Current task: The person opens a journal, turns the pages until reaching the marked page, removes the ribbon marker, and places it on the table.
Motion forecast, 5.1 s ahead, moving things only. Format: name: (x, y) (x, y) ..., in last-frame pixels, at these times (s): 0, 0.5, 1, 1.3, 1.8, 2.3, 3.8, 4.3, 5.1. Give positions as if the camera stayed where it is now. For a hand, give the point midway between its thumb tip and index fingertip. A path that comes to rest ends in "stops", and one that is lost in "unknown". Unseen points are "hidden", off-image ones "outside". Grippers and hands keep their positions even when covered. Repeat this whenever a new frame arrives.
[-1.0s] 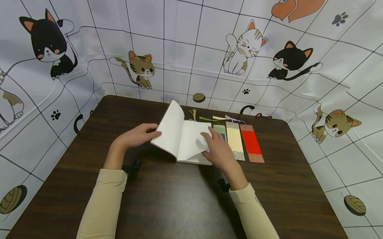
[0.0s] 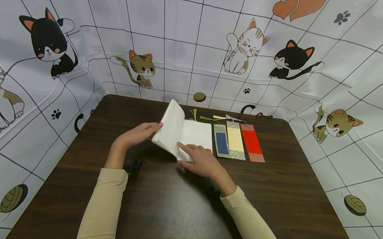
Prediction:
right hand: (176, 152) (183, 154) (194, 154) (196, 157) (198, 153) (204, 132) (171, 152) (179, 150) (190, 152)

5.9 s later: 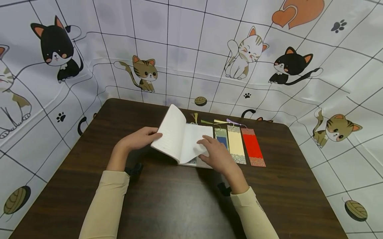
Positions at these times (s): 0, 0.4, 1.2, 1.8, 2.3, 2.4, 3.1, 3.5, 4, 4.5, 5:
brown-covered journal with white pages: (183, 141) (182, 140) (183, 140) (182, 141) (182, 140) (182, 140) (182, 140) (183, 140) (194, 143) (199, 141) (199, 143)
pale green bookmark with tassel: (190, 159) (190, 159) (190, 159) (190, 159) (191, 142) (191, 142) (187, 138) (197, 139) (246, 124) (276, 139) (275, 148)
left hand: (161, 135) (161, 136) (163, 132) (165, 138) (164, 137) (164, 137) (165, 136) (169, 131) (181, 130) (200, 145) (202, 158)
right hand: (196, 150) (197, 137) (172, 156) (181, 152) (194, 148) (193, 148) (191, 145) (204, 141) (251, 133) (282, 147) (283, 157)

